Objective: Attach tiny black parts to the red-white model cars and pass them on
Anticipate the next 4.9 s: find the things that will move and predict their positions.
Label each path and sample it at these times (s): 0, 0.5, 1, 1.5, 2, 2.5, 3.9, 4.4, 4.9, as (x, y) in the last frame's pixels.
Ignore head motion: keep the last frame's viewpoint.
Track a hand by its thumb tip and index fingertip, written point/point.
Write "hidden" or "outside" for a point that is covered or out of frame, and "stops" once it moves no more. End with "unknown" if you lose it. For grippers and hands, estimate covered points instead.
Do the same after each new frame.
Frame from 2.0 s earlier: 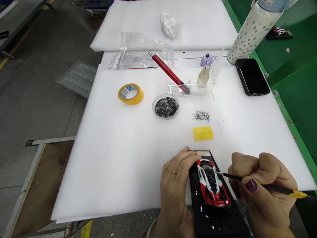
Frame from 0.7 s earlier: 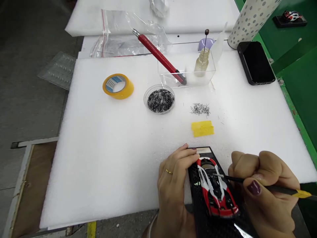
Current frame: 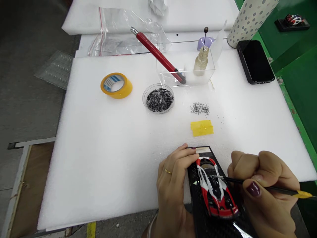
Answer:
red-white model car on black base: (216, 191) (215, 191) (215, 191) (213, 187) (217, 181) (222, 162) (315, 154) stops
red-white model car on black base: (293, 22) (293, 22) (293, 22) (293, 22) (293, 22) hidden (294, 61) (312, 68) (296, 217)
black tweezers with yellow band: (271, 188) (271, 190) (271, 190) (275, 189) (309, 192) (299, 218) hidden hidden outside
left hand: (198, 178)/(198, 158) (198, 177)/(198, 158) (199, 176)/(198, 158) (198, 179)/(198, 158) (224, 213)/(204, 163) (258, 197)/(227, 171) unknown
right hand: (247, 182)/(262, 191) (244, 180)/(262, 191) (242, 182)/(260, 191) (249, 180)/(263, 187) (285, 172)/(279, 169) (253, 194)/(274, 201) (298, 53)/(307, 51) outside outside

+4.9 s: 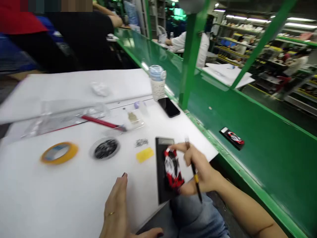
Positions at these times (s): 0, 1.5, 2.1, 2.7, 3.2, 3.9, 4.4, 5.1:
red-white model car on black base: (170, 169) (144, 198) (143, 199) (138, 201) (144, 190) (142, 188) (144, 190) (148, 194)
black tweezers with yellow band: (194, 172) (168, 173) (163, 138) (155, 112) (152, 120) (151, 125) (150, 142) (165, 145)
needle applicator with dark bead head: (126, 110) (157, 175) (146, 135) (128, 109) stops
left hand: (154, 213)/(125, 179) (156, 224)/(134, 179) (156, 226)/(134, 180) (156, 231)/(130, 182) (138, 199)/(141, 172) (141, 196)/(142, 172) (137, 199)/(142, 171) (138, 191)/(142, 172)
right hand: (173, 189)/(188, 167) (152, 165)/(164, 173) (146, 126)/(155, 134) (135, 98)/(135, 106) (138, 130)/(148, 131) (139, 138)/(149, 134) (133, 158)/(145, 153) (150, 151)/(157, 152)

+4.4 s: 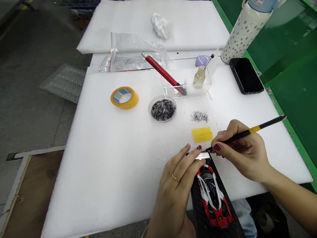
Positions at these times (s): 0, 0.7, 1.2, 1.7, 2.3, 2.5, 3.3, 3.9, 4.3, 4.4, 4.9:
red-white model car on black base: (213, 196) (212, 197) (212, 197) (215, 191) stops
black tweezers with yellow band: (245, 134) (248, 142) (250, 142) (270, 173) (263, 184) (262, 184) (258, 184) (258, 185) (257, 184) (256, 184) (258, 181)
left hand: (206, 205)/(206, 161) (198, 183)/(203, 161) (198, 185)/(203, 161) (202, 179)/(203, 159) (204, 174)/(204, 158) (205, 175)/(205, 159) (205, 175)/(205, 159) (204, 174)/(205, 158) (203, 173)/(205, 158) stops
right hand: (209, 146)/(221, 144) (215, 136)/(226, 143) (213, 139)/(227, 143) (238, 163)/(254, 173) (236, 180)/(254, 188) (234, 181)/(253, 190) (233, 180)/(253, 189) (232, 180)/(253, 190) (231, 181)/(251, 188) (232, 181)/(251, 189) (244, 180)/(254, 181)

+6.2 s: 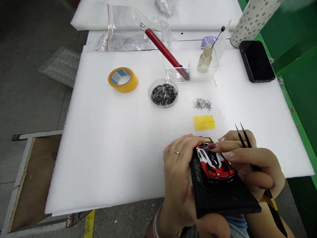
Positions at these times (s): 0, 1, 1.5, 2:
red-white model car on black base: (217, 171) (216, 171) (218, 170) (231, 179)
black tweezers with yellow band: (260, 178) (259, 179) (309, 189) (278, 217)
left hand: (216, 190)/(208, 144) (211, 173)/(206, 143) unknown
right hand: (267, 185)/(221, 157) (260, 186)/(218, 157) (283, 172)/(263, 168) (236, 196)/(259, 198)

